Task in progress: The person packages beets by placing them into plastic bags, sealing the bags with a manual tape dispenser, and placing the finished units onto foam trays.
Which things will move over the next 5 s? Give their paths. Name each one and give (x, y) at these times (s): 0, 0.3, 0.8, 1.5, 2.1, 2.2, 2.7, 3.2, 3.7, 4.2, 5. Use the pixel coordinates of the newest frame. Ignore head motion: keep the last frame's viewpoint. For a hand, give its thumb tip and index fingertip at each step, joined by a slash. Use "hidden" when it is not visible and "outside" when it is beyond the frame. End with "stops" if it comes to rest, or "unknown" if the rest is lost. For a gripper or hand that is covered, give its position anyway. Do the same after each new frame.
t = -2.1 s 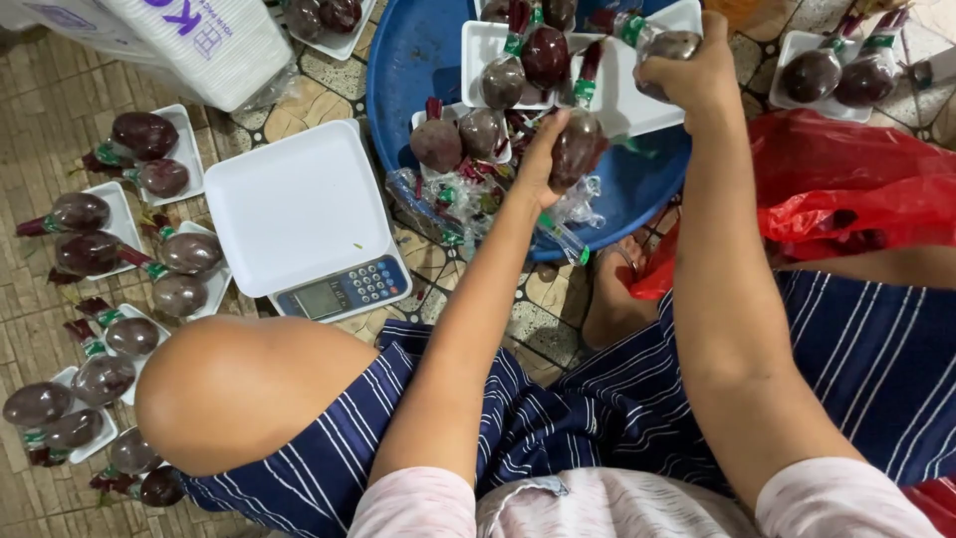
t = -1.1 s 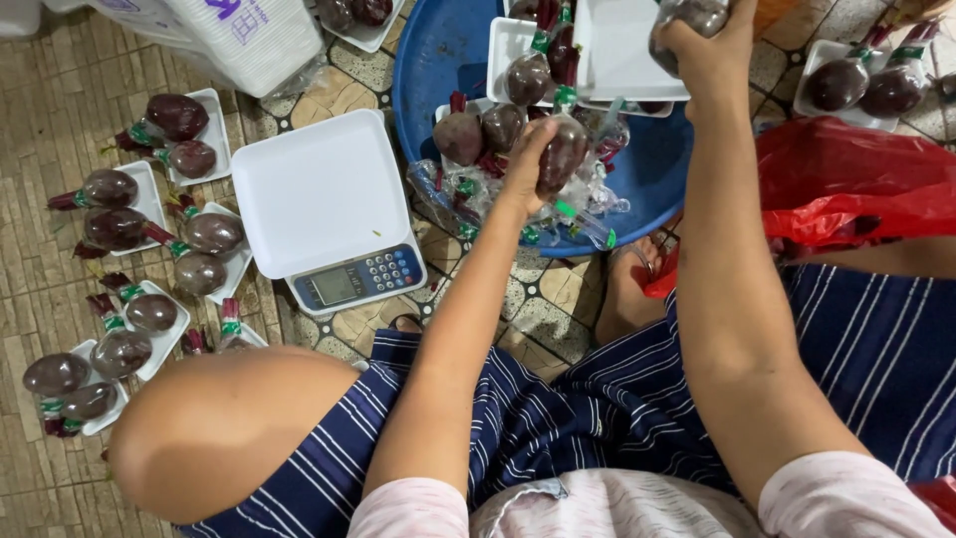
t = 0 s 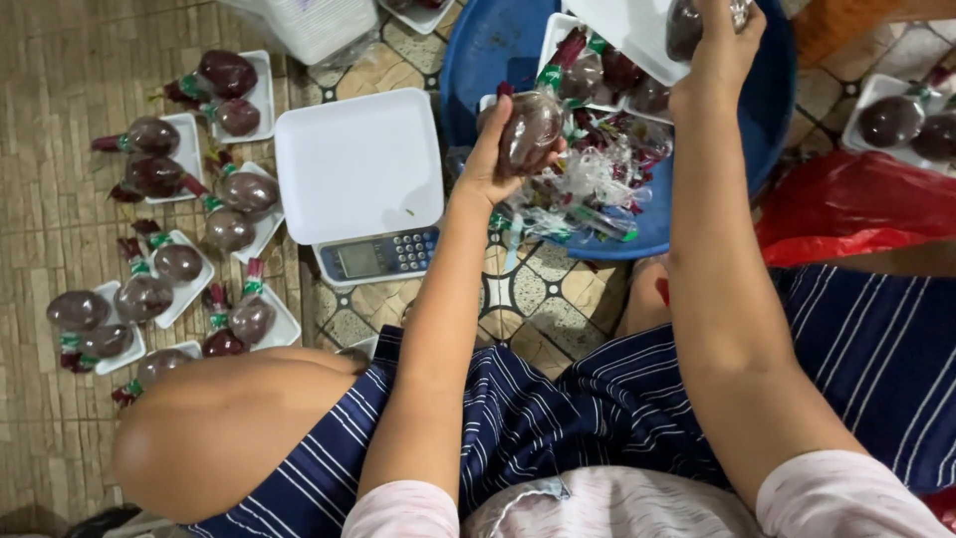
pointed wrapped beet with green tape: (532, 127) (494, 158) (508, 204) (485, 188) (464, 163) (431, 155) (349, 151) (355, 151) (359, 171) stops
round wrapped beet with green tape: (696, 25) (555, 43) (400, 165) (389, 161) stops
white foam tray: (627, 27) (487, 54) (352, 179) (358, 182) stops
left hand: (511, 102)/(552, 112) (494, 151)/(484, 139) (491, 198)/(482, 188) (468, 171)/(479, 176) (448, 142)/(454, 152) (409, 149)/(425, 130) (363, 157)/(329, 146) (352, 138)/(309, 135) (582, 195)/(577, 172) (515, 185)/(518, 161) (423, 189)/(424, 186)
right hand: outside (570, 15)/(572, 15) (385, 164)/(432, 146) (494, 126)/(491, 118) (599, 111)/(609, 99) (622, 109)/(618, 115) (632, 95)/(659, 117) (649, 115)/(640, 103) (632, 114)/(619, 108) (687, 87)/(693, 43) (587, 217)/(595, 186)

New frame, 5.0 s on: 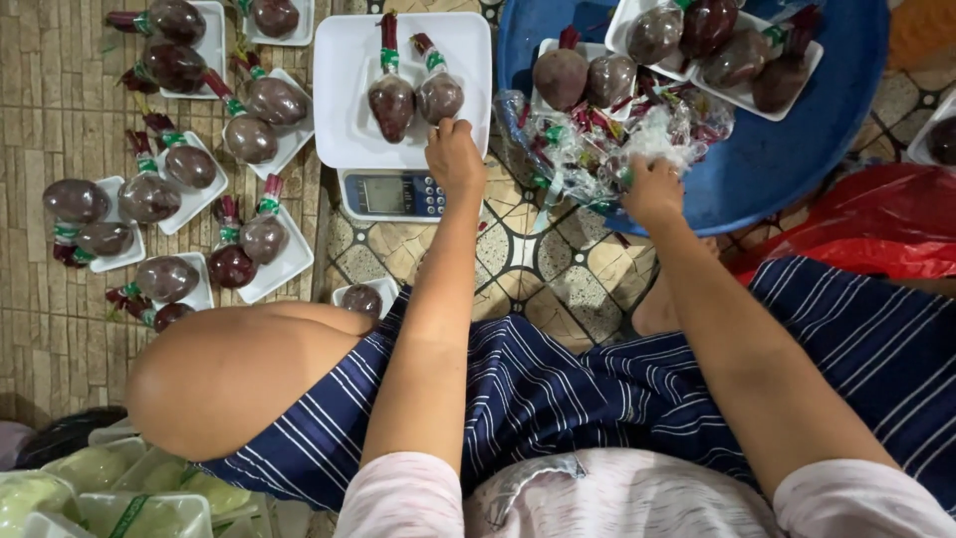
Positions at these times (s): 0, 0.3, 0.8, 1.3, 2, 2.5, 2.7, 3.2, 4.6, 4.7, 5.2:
round wrapped beet with green tape: (439, 94) (434, 88) (448, 81) (609, 64) (665, 118) (642, 127) (628, 127) (624, 131) (627, 132) (632, 133) (671, 151)
knife with clear and green handle: hidden hidden (645, 173) (873, 7) (799, 116) (736, 107) (736, 96) (740, 80) (784, 98) (783, 98) (802, 76)
left hand: (461, 139)/(463, 136) (452, 116)/(449, 102) (476, 86)/(435, 64) (571, 35)/(620, 32) (634, 82)/(685, 76) (598, 65)/(659, 36) (600, 79)/(644, 34) (592, 70)/(655, 40) (588, 80)/(643, 44) (605, 111)/(642, 45) (658, 129)/(670, 84)
right hand: (621, 197)/(635, 166) (647, 201)/(652, 171) (670, 193)/(670, 197) (856, 29)/outside (761, 134)/(752, 23) (711, 148)/(697, 33) (703, 141)/(685, 34) (709, 118)/(689, 19) (712, 145)/(682, 34) (719, 145)/(686, 34) (731, 128)/(701, 39)

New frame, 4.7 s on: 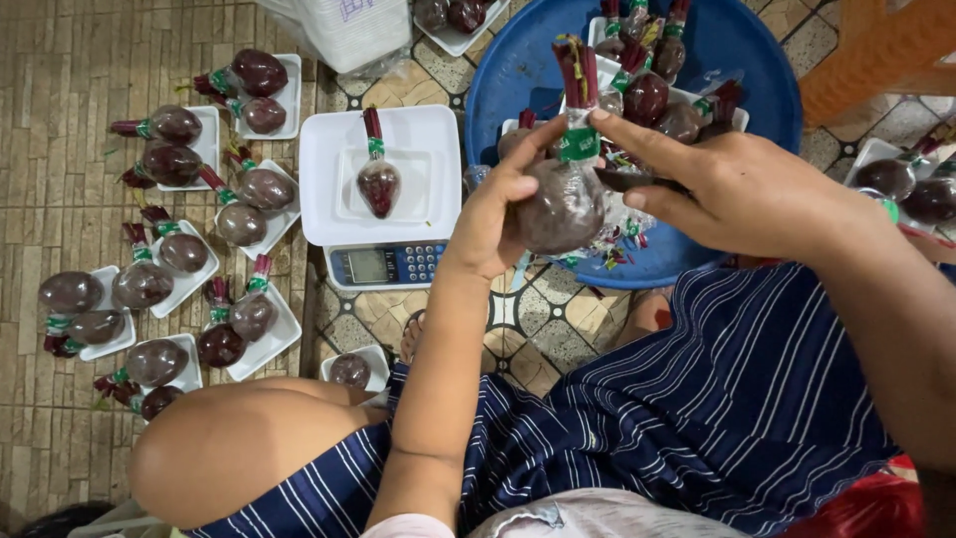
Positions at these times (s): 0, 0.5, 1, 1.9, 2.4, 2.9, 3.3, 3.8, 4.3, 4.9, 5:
round wrapped beet with green tape: (559, 200) (589, 213) (566, 194) (573, 179) (573, 180) (571, 179) (590, 197) (535, 161) (571, 162) (594, 159) (590, 159)
knife with clear and green handle: (635, 181) (631, 174) (672, 150) (721, 296) (712, 304) (714, 306) (775, 230) (721, 216) (648, 253) stops
left hand: (539, 182)/(566, 125) (582, 194)/(591, 156) (583, 208)/(572, 144) (552, 179)/(549, 122) (580, 187)/(562, 140) (593, 188)/(559, 141) (570, 190)/(566, 152) (500, 147)/(531, 126) (578, 175)/(555, 123) (635, 198)/(574, 112) (631, 198)/(573, 114)
right hand: (638, 203)/(598, 117) (645, 189)/(611, 119) (681, 185)/(666, 132) (631, 197)/(600, 127) (623, 196)/(591, 129) (621, 188)/(585, 136) (675, 116)/(640, 76) (633, 147)/(661, 128) (623, 161)/(626, 146) (623, 114)/(632, 117) (623, 114)/(633, 119)

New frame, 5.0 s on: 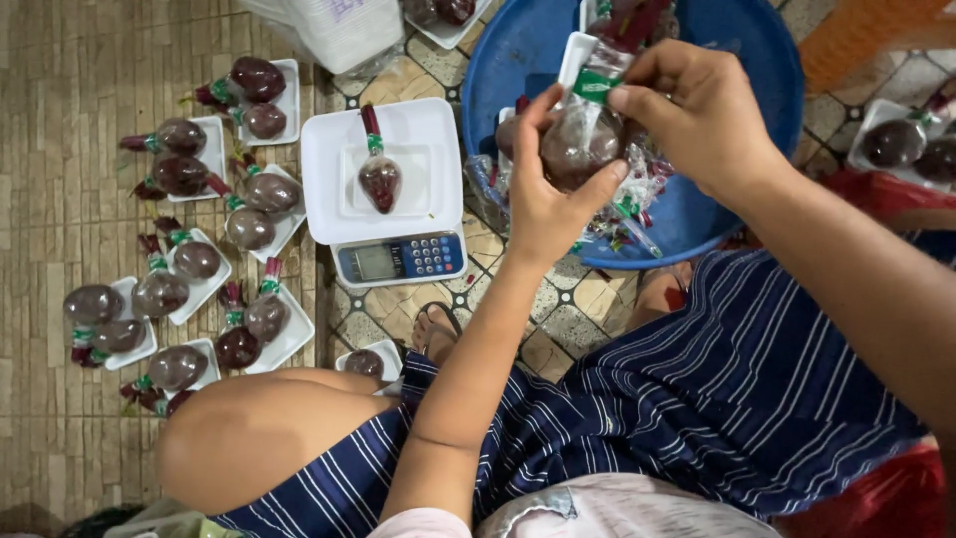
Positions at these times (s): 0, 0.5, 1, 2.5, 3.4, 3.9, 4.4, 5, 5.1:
round wrapped beet with green tape: (583, 138) (569, 146) (581, 186) (582, 197) (627, 195) (608, 150) (600, 127) (609, 112) (615, 108)
left hand: (624, 172)/(562, 94) (575, 164)/(553, 113) (569, 188)/(597, 151) (588, 200)/(597, 173) (638, 183)/(634, 159) (574, 123)/(587, 119) (555, 101)/(564, 98) (544, 106)/(544, 125) (545, 92)/(539, 108)
right hand: (613, 91)/(623, 95) (638, 82)/(630, 85) (675, 48)/(661, 71) unknown

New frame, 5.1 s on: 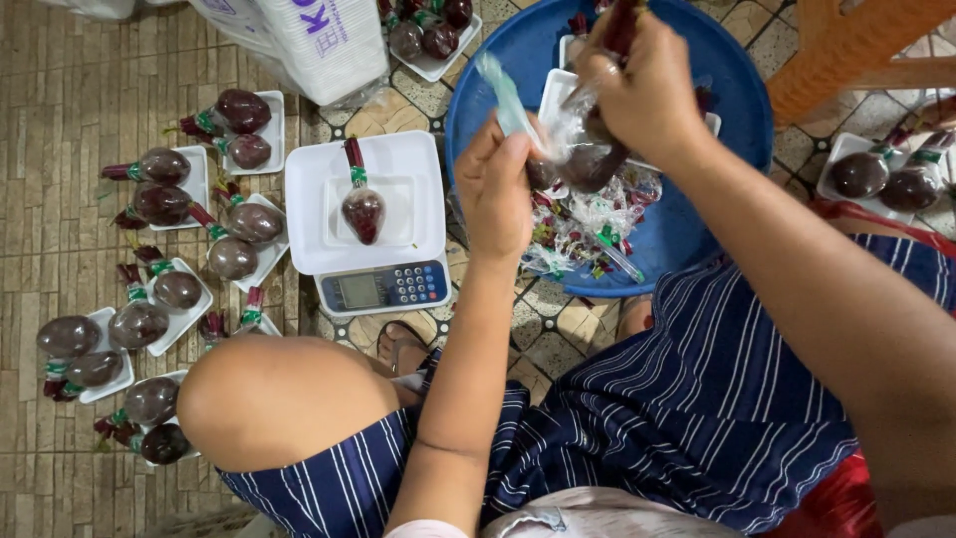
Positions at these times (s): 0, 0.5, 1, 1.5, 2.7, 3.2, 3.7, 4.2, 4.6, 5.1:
round wrapped beet with green tape: (592, 146) (597, 165) (610, 144) (607, 160) (575, 135) (627, 219) (590, 151) (592, 156) (583, 131) (592, 134)
left hand: (520, 137)/(515, 152) (569, 127)/(562, 113) (548, 149)/(547, 151) (607, 169)/(586, 101) (611, 162)/(574, 116) (633, 271)/(668, 195) (633, 189)/(586, 116) (604, 165)/(582, 126) (606, 158)/(569, 112) (546, 129)/(562, 89)
right hand: (581, 45)/(593, 55) (564, 81)/(590, 77) (602, 53)/(609, 62) (577, 73)/(575, 108) (595, 84)/(584, 76) (649, 13)/(644, 20) outside (652, 107)/(652, 115) (592, 222)/(542, 209) (605, 89)/(597, 34)

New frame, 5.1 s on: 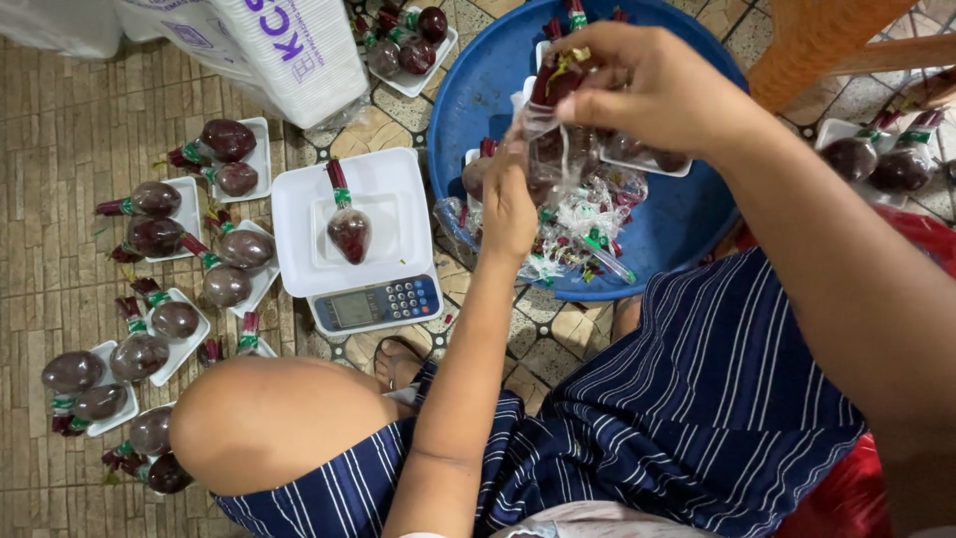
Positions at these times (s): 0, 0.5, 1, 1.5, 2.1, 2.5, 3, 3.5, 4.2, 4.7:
round wrapped beet with green tape: (556, 149) (576, 103) (553, 125) (536, 150) (538, 146) (536, 166) (539, 146) (515, 152) (493, 144) (497, 150)
left hand: (511, 147)/(526, 106) (468, 138)/(498, 110) (480, 121)/(514, 122) (561, 179)/(525, 117) (535, 168)/(526, 114) (487, 151)/(552, 139) (509, 137)/(517, 121) (557, 157)/(507, 122) (498, 137)/(498, 104) (465, 137)/(459, 130)
right hand: (561, 107)/(550, 53) (603, 13)/outside (587, 47)/(573, 40) (550, 84)/(560, 66) (585, 66)/(582, 74) (567, 72)/(570, 54) (558, 97)/(564, 108) (556, 111)/(554, 129) (547, 113)/(557, 126) (539, 112)/(554, 123)

